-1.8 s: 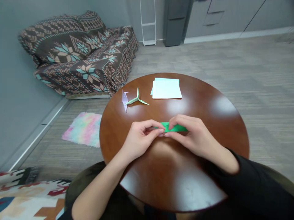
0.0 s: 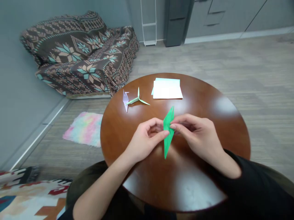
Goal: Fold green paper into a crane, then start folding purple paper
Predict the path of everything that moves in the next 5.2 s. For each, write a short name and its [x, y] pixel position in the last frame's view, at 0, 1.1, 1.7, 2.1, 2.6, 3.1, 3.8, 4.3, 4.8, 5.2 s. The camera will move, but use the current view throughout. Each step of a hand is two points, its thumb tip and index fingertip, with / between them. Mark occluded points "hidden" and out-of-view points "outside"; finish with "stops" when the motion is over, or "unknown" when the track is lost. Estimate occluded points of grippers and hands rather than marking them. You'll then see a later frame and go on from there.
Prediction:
green folded origami paper: [169, 131] [170, 133] [167, 140] [169, 149] [172, 136] [169, 128] [168, 129] [168, 129] [174, 129] [176, 128]
left hand: [173, 132]/[169, 130] [170, 134]/[169, 132] [171, 136]/[167, 131] [177, 147]/[172, 143] [172, 133]/[168, 132] [171, 131]/[166, 131] [164, 125]/[162, 128] [157, 120]/[153, 118] [162, 127]/[163, 127] [164, 128]/[163, 127]
right hand: [170, 127]/[172, 129] [172, 132]/[173, 132] [173, 133]/[170, 131] [175, 127]/[176, 124] [170, 130]/[170, 131] [167, 134]/[171, 129] [169, 134]/[169, 132] [171, 133]/[169, 132] [169, 133]/[168, 132] [171, 131]/[170, 133]

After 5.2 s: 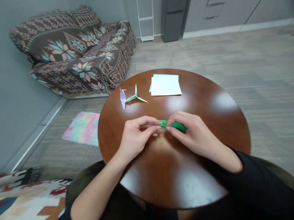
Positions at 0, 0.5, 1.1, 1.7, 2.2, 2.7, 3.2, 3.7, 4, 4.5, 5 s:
green folded origami paper: [175, 125] [174, 127] [174, 128] [175, 130] [174, 130] [175, 130] [173, 131] [167, 130] [169, 136] [167, 129] [168, 130]
left hand: [163, 126]/[161, 125] [164, 128]/[155, 123] [164, 127]/[159, 122] [165, 126]/[160, 121] [166, 129]/[163, 129] [170, 131]/[165, 129] [170, 132]/[166, 131] [156, 119]/[153, 120] [168, 129]/[162, 129] [163, 124]/[160, 126] [168, 130]/[162, 134]
right hand: [170, 128]/[169, 131] [169, 130]/[168, 131] [168, 130]/[167, 134] [168, 131]/[169, 135] [168, 131]/[168, 136] [168, 130]/[169, 136] [168, 132]/[168, 137] [166, 132]/[169, 138] [165, 132]/[166, 126] [165, 133]/[165, 138] [169, 137]/[170, 141]

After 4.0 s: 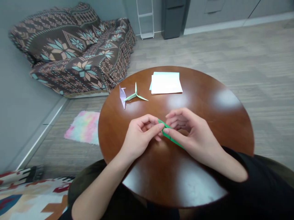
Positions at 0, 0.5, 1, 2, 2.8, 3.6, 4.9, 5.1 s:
green folded origami paper: [169, 134] [168, 128] [168, 128] [167, 128] [169, 131] [168, 128] [167, 133] [167, 129]
left hand: [168, 127]/[163, 127] [164, 122]/[160, 125] [168, 129]/[162, 133] [168, 128]/[159, 130] [166, 126]/[161, 127] [165, 127]/[161, 128] [170, 130]/[165, 131] [164, 124]/[160, 128]
right hand: [166, 130]/[166, 125] [165, 131]/[166, 137] [170, 136]/[171, 140] [162, 134]/[164, 142] [162, 133]/[166, 135] [166, 132]/[166, 135] [168, 136]/[168, 138] [168, 135]/[167, 133]

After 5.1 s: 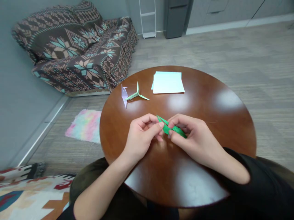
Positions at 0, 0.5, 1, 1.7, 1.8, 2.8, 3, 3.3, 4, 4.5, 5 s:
green folded origami paper: [169, 128] [170, 128] [169, 125] [162, 126] [160, 131] [161, 113] [159, 114] [158, 114] [160, 117] stops
left hand: [166, 123]/[163, 128] [170, 123]/[164, 127] [161, 117]/[158, 121] [165, 119]/[162, 126] [164, 120]/[163, 127] [167, 122]/[165, 120] [163, 122]/[161, 119] [163, 123]/[161, 121] [164, 123]/[160, 125] [169, 125]/[161, 125] [167, 124]/[160, 126]
right hand: [171, 134]/[169, 133] [169, 135]/[167, 128] [170, 140]/[167, 135] [169, 128]/[166, 124] [172, 123]/[170, 114] [173, 120]/[170, 122] [170, 122]/[168, 125] [165, 126]/[162, 121] [167, 125]/[171, 128] stops

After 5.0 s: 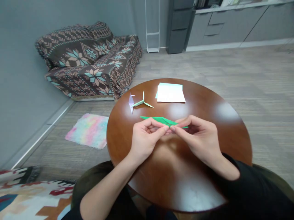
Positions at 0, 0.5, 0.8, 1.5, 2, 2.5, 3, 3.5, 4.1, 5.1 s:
green folded origami paper: [164, 122] [163, 119] [163, 119] [163, 121] [162, 121] [162, 121] [159, 118] [160, 121] [157, 118] [160, 113]
left hand: [172, 128]/[165, 129] [169, 124]/[163, 124] [167, 124]/[169, 121] [170, 127]/[168, 124] [169, 127]/[169, 124] [168, 126]/[166, 123] [165, 125]/[163, 122] [168, 126]/[163, 125] [164, 124]/[160, 123] [168, 126]/[156, 117]
right hand: [172, 128]/[177, 131] [173, 124]/[181, 123] [170, 129]/[173, 122] [172, 126]/[171, 129] [172, 128]/[172, 128] [177, 125]/[174, 125] [174, 126]/[173, 125] [175, 126]/[175, 133] [182, 115]/[180, 114] [164, 136]/[167, 133]

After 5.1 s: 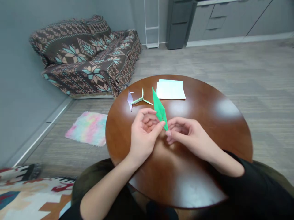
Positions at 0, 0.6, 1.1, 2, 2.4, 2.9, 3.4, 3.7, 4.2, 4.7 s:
green folded origami paper: [160, 110] [160, 111] [148, 106] [156, 112] [156, 112] [151, 110] [176, 118] [173, 128] [169, 132] [171, 136]
left hand: [168, 123]/[155, 115] [175, 128]/[170, 130] [162, 120]/[159, 123] [173, 127]/[169, 132] [173, 127]/[169, 134] [167, 123]/[162, 128] [179, 132]/[171, 134] [171, 129]/[165, 131] [168, 123]/[165, 129] [172, 126]/[165, 135]
right hand: [164, 134]/[167, 131] [171, 133]/[172, 136] [174, 131]/[175, 132] [172, 133]/[171, 136] [170, 135]/[171, 137] [173, 133]/[173, 135] [172, 126]/[176, 119] [183, 116]/[183, 109] [169, 130]/[169, 135] [172, 134]/[172, 137]

